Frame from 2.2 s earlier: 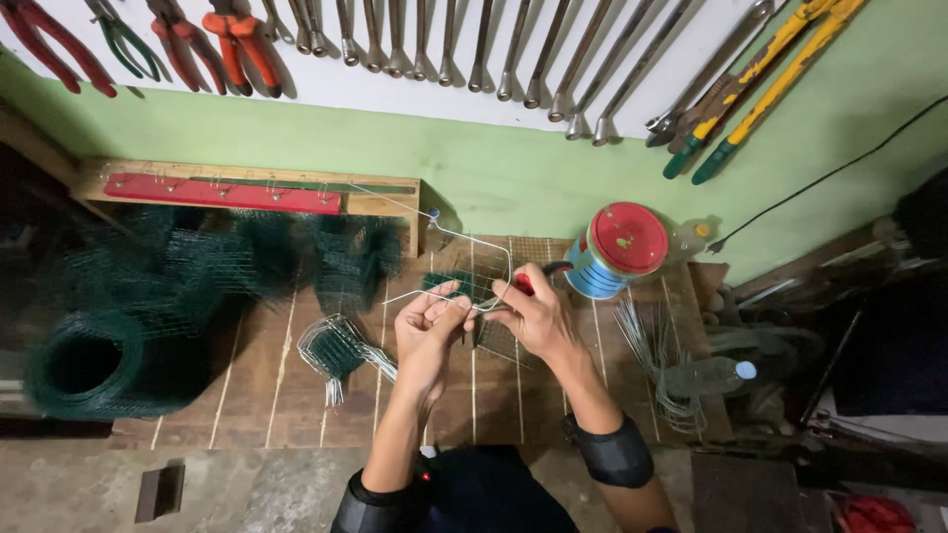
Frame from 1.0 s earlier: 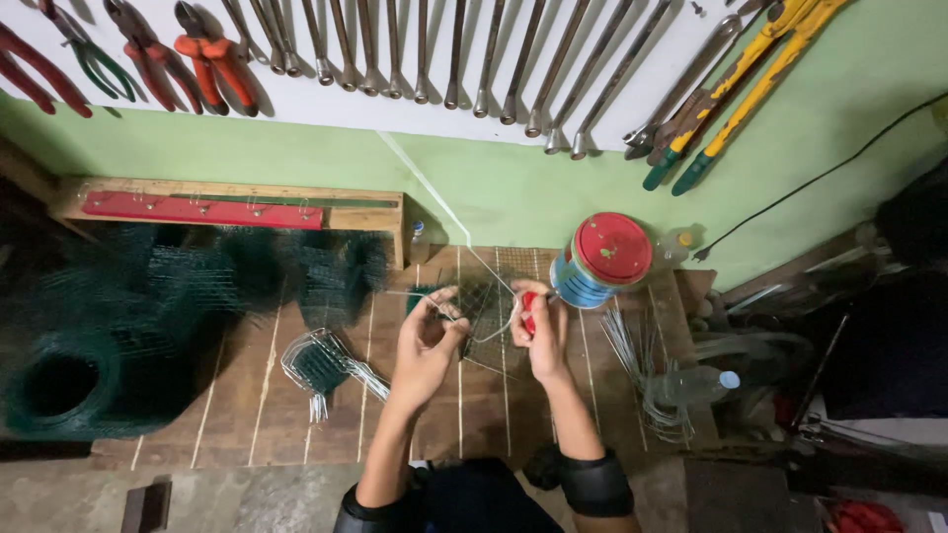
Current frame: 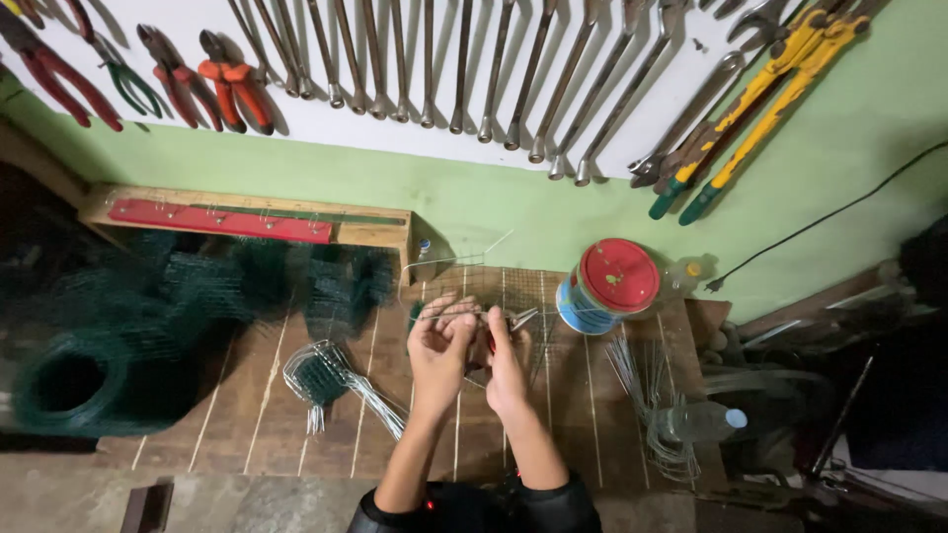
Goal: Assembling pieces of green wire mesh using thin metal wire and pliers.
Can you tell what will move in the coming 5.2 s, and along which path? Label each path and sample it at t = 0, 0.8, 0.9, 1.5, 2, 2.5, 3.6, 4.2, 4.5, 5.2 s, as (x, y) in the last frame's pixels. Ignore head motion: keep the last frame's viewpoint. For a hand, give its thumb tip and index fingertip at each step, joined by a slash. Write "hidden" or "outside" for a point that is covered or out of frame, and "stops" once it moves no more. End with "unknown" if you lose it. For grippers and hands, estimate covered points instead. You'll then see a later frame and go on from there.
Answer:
red-handled needle-nose pliers: (501, 332) (506, 338) (507, 340) (507, 339) (513, 335) (515, 340) (490, 334) (494, 333) (520, 314) (507, 326)
bent wire frame with green mesh piece: (452, 287) (457, 293) (458, 293) (453, 296) (449, 294) (451, 296) (435, 310) (426, 311) (435, 311) (433, 316)
left hand: (468, 320)/(454, 298) (473, 324)/(463, 305) (476, 325)/(466, 306) (472, 323)/(460, 306) (474, 324)/(459, 300) (478, 327)/(468, 308) (464, 328)/(451, 325) (458, 331)/(446, 326) (461, 336)/(451, 327) (465, 341)/(452, 334)
right hand: (497, 315)/(490, 328) (504, 320)/(496, 327) (504, 319)/(496, 327) (499, 324)/(496, 326) (496, 325)/(494, 319) (493, 328)/(493, 321) (486, 335)/(478, 323) (482, 332)/(483, 327) (483, 337)/(496, 308) (478, 337)/(487, 316)

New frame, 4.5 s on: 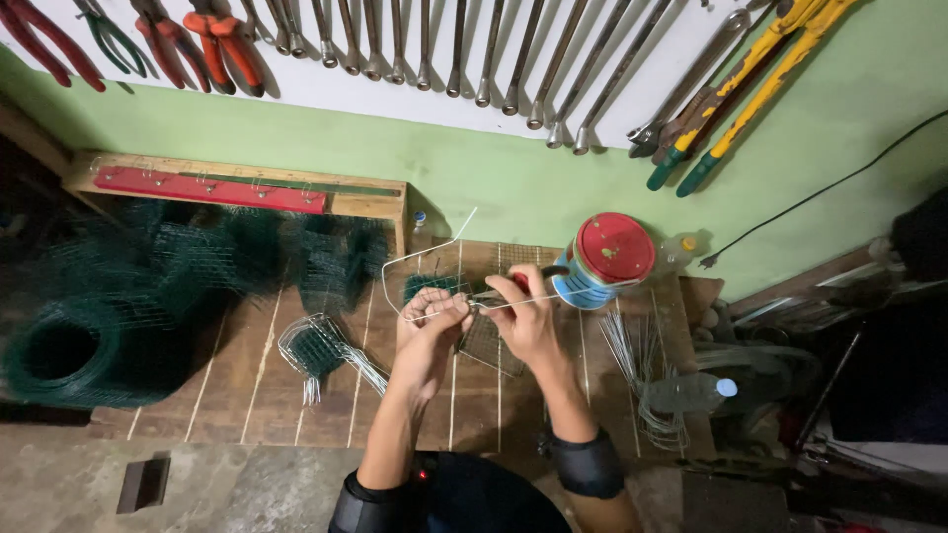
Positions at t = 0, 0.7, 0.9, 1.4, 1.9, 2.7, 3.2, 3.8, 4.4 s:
red-handled needle-nose pliers: (517, 284) (503, 295) (491, 312) (486, 317) (518, 288) (506, 311) (493, 323) (493, 314) (486, 321)
left hand: (457, 306)/(446, 296) (461, 310)/(448, 304) (461, 309)/(448, 308) (458, 303)/(444, 294) (457, 309)/(447, 293) (467, 309)/(453, 301) (453, 301)/(439, 291) (439, 301)/(401, 263) (439, 310)/(424, 270)
right hand: (479, 307)/(492, 278) (474, 306)/(483, 286) (475, 307)/(476, 304) (479, 312)/(478, 301) (483, 315)/(496, 282) (480, 309)/(496, 305) (472, 321)/(480, 316) (492, 293)/(478, 299) (485, 299)/(474, 305)

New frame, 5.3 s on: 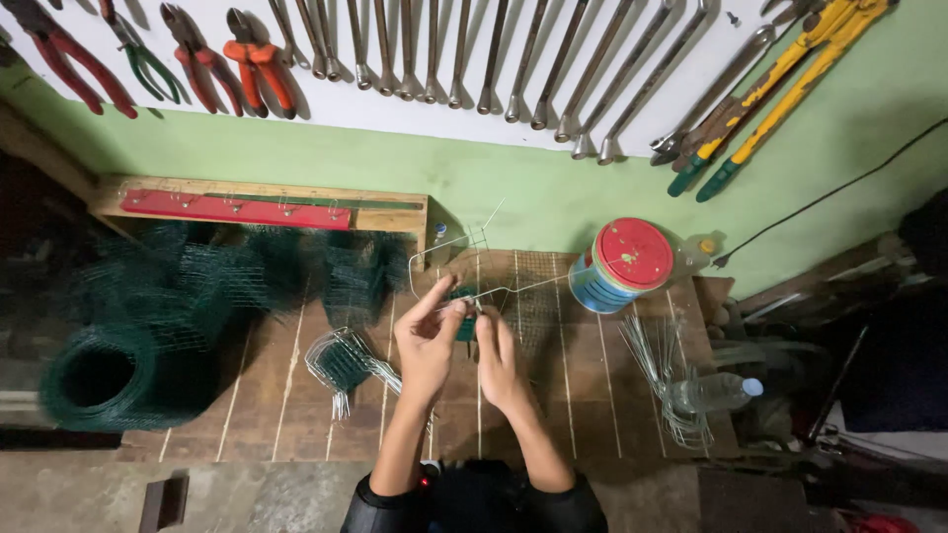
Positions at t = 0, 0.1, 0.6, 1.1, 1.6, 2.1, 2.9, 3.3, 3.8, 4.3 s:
red-handled needle-nose pliers: (487, 323) (486, 324) (485, 326) (485, 329) (502, 318) (519, 293) (498, 335) (520, 309) (539, 299) (531, 317)
bent wire frame with green mesh piece: (452, 269) (449, 271) (458, 283) (461, 288) (456, 282) (472, 285) (473, 291) (476, 286) (499, 290) (491, 272)
left hand: (460, 308)/(449, 278) (459, 308)/(451, 279) (466, 313)/(463, 293) (464, 312)/(461, 295) (466, 318)/(460, 292) (476, 325)/(471, 292) (477, 320)/(472, 298) (472, 321)/(472, 291) (483, 323)/(487, 296) (506, 309)/(501, 292)
right hand: (484, 314)/(469, 309) (482, 315)/(468, 313) (480, 317)/(464, 316) (483, 314)/(468, 334) (483, 314)/(494, 298) (492, 323)/(502, 290) (488, 325)/(476, 331) (489, 324)/(502, 300) (501, 330)/(519, 307) (518, 314)/(524, 305)

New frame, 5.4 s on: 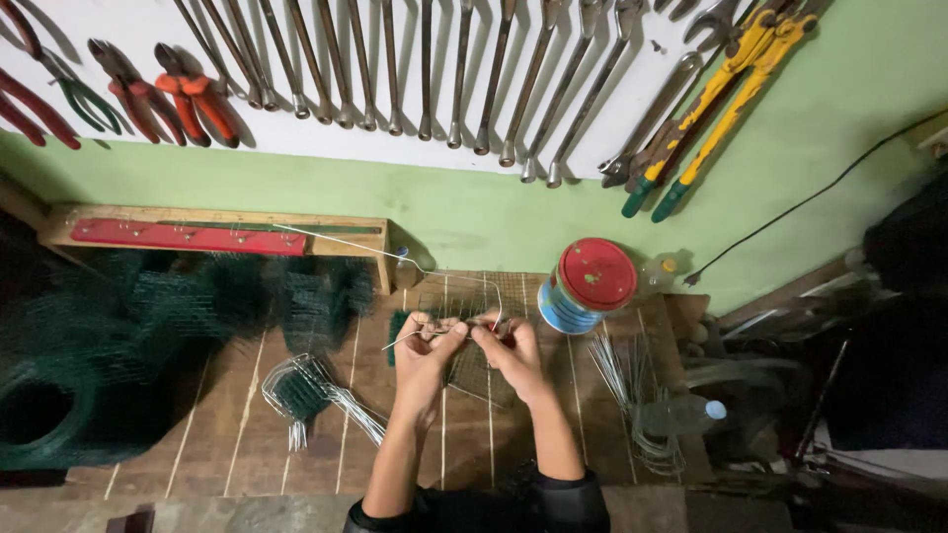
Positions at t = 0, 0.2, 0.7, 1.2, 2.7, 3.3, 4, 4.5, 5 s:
red-handled needle-nose pliers: (504, 330) (513, 327) (513, 324) (504, 327) (450, 346) (443, 350) (471, 314) (458, 322) (452, 337)
bent wire frame with green mesh piece: (464, 301) (476, 308) (482, 299) (469, 307) (434, 303) (421, 310) (437, 306) (432, 291) (437, 292)
left hand: (458, 328)/(439, 322) (452, 329)/(434, 311) (462, 343)/(450, 323) (452, 332)/(428, 343) (425, 332)/(421, 316) (402, 337)/(407, 321) (414, 344)/(420, 322) (419, 327)/(419, 312) (426, 322)/(424, 305)
right hand: (475, 332)/(472, 327) (492, 314)/(488, 326) (502, 308)/(500, 321) (489, 313)/(485, 326) (447, 337)/(436, 349) (435, 333)/(424, 357) (439, 339)/(456, 312) (430, 320)/(445, 314) (443, 326)/(445, 326)

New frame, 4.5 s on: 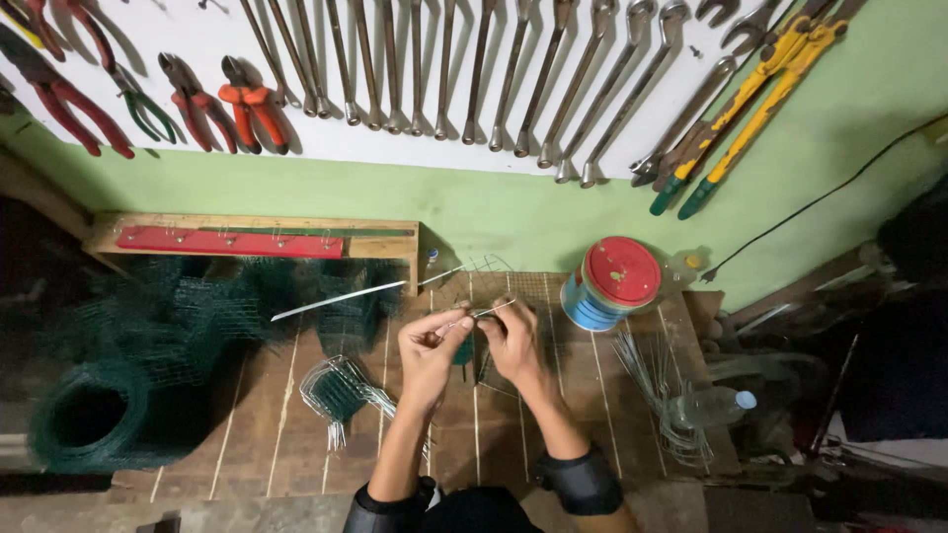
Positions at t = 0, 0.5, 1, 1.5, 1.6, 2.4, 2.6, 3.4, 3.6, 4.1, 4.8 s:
red-handled needle-nose pliers: (504, 320) (494, 336) (523, 339) (557, 330) (558, 329) (554, 344) (558, 345) (545, 347) (541, 346) (533, 350) (524, 340)
bent wire frame with green mesh piece: (478, 290) (480, 291) (499, 281) (528, 298) (530, 299) (527, 301) (526, 305) (519, 311) (514, 310) (504, 315) (489, 299)
left hand: (467, 325)/(466, 311) (472, 320)/(469, 304) (478, 317)/(478, 293) (510, 338)/(507, 304) (510, 342)/(507, 301) (504, 339)/(500, 312) (502, 335)/(499, 312) (496, 348)/(487, 328) (491, 341)/(483, 331) (479, 344)/(469, 333) (443, 340)/(412, 296)
right hand: (477, 318)/(489, 312) (485, 324)/(486, 325) (502, 334)/(515, 339) (545, 318)/(536, 329) (545, 317)/(538, 334) (546, 326)/(538, 338) (546, 328)/(539, 342) (536, 325)/(526, 339) (533, 328)/(522, 339) (521, 335)/(511, 350) (513, 323)/(505, 339)

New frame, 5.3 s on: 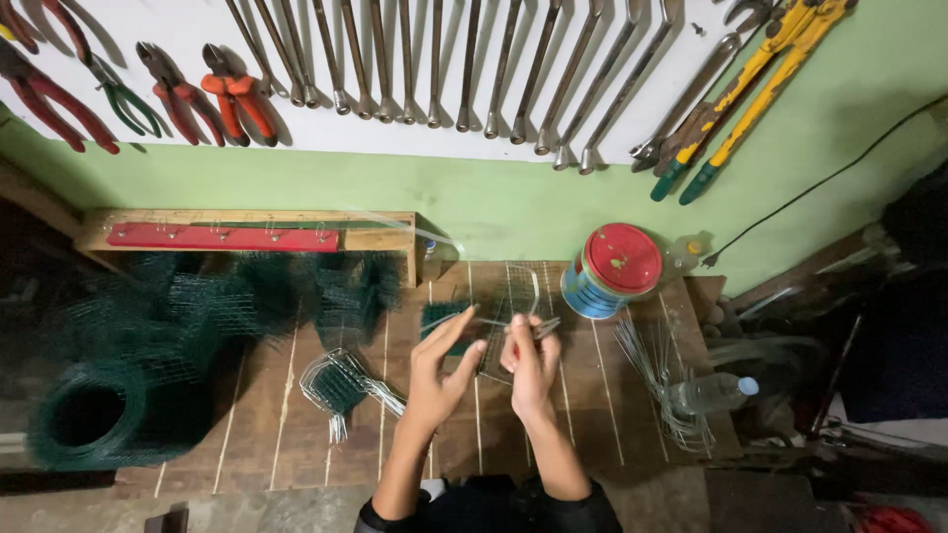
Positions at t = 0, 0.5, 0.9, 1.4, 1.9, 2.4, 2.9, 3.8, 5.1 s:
red-handled needle-nose pliers: (530, 336) (518, 347) (522, 345) (536, 345) (540, 336) (533, 339) (537, 339) (543, 339) (547, 310)
bent wire frame with green mesh piece: (496, 292) (487, 305) (491, 303) (500, 304) (504, 296) (495, 299) (499, 301) (504, 308) (476, 309)
left hand: (481, 345)/(471, 309) (474, 335)/(466, 315) (477, 335)/(470, 313) (491, 335)/(487, 308) (509, 339)/(492, 296) (498, 330)/(480, 302) (497, 334)/(482, 301) (496, 339)/(488, 311) (461, 322)/(444, 302)
right hand: (522, 319)/(514, 334) (503, 333)/(499, 349) (508, 331)/(504, 346) (520, 330)/(519, 347) (527, 322)/(524, 336) (513, 325)/(513, 347) (518, 326)/(518, 344) (525, 328)/(523, 342) (524, 304)/(516, 310)

